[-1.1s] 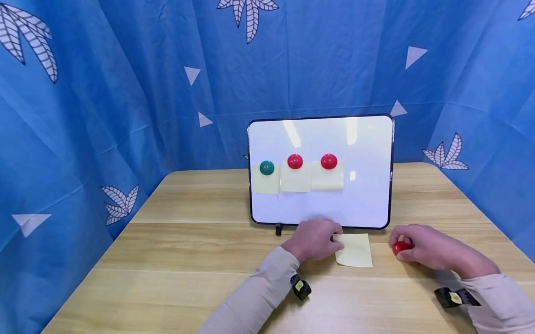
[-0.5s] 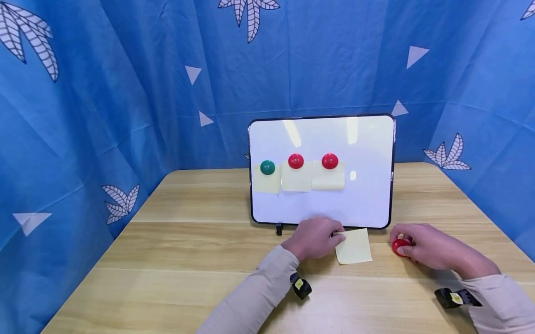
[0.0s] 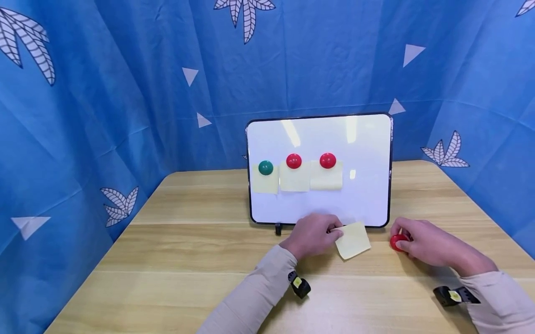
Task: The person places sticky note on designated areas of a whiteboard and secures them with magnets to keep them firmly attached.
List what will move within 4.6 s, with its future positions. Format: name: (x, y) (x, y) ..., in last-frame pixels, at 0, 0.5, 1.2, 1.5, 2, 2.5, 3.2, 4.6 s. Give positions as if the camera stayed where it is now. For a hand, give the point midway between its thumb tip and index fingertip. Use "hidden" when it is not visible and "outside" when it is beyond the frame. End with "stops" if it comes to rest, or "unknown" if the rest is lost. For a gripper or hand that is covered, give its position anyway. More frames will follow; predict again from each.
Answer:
pale yellow sticky note: (352, 240) (354, 233) (351, 217) (348, 209) (350, 201) (350, 187) (354, 184) (360, 179)
round red magnet: (400, 243) (396, 240) (393, 239) (393, 238) (393, 239) (393, 238) (392, 238) (390, 216)
left hand: (339, 233) (338, 230) (334, 220) (334, 216) (340, 209) (340, 195) (347, 191) (350, 187)
right hand: (391, 244) (390, 241) (390, 240) (389, 240) (390, 240) (387, 238) (385, 238) (387, 213)

